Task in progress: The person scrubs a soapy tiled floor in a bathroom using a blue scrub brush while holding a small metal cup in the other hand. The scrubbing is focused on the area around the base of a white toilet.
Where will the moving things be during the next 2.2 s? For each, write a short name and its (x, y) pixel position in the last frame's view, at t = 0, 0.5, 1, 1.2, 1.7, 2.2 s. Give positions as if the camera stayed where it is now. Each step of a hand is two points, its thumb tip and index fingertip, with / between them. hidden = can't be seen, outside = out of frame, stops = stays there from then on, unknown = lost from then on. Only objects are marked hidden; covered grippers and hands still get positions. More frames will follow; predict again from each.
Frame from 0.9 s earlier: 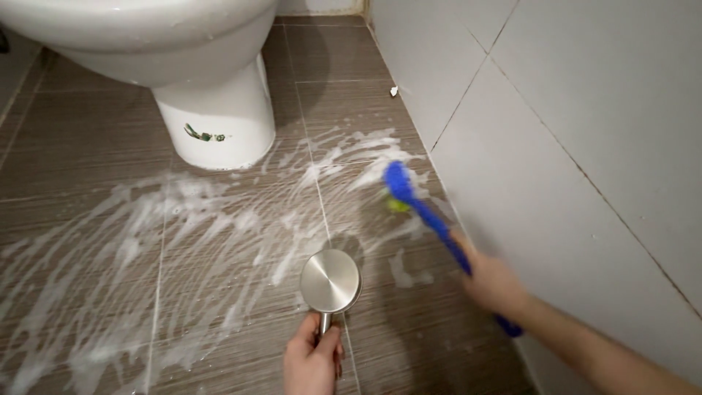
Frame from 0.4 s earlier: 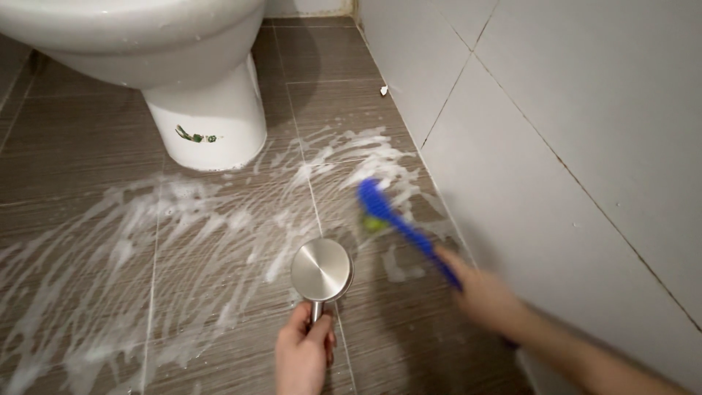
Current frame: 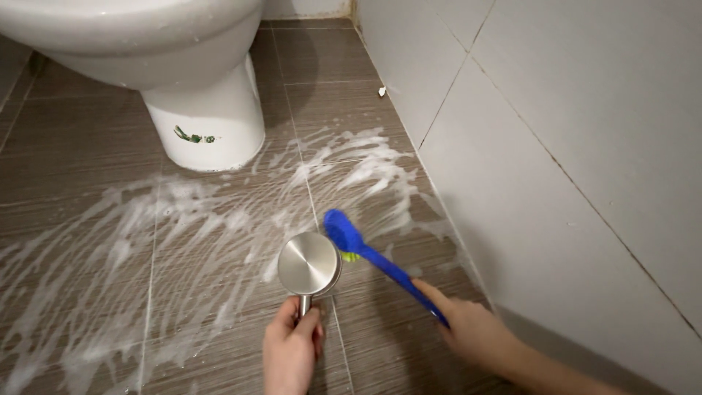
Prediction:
blue scrub brush: (392, 271) (394, 263) (435, 252) (420, 249) (397, 245) (380, 237)
round metal shower head: (308, 267) (296, 259) (310, 261) (317, 261) (321, 265) (319, 268)
left hand: (316, 313)/(315, 324) (305, 304)/(305, 308) (318, 307)/(317, 310) (324, 308)/(325, 313) stops
right hand: (440, 325)/(415, 278) (442, 317)/(415, 267) (459, 296)/(443, 249) (456, 291)/(434, 247) (436, 286)/(410, 246) (415, 273)/(392, 236)

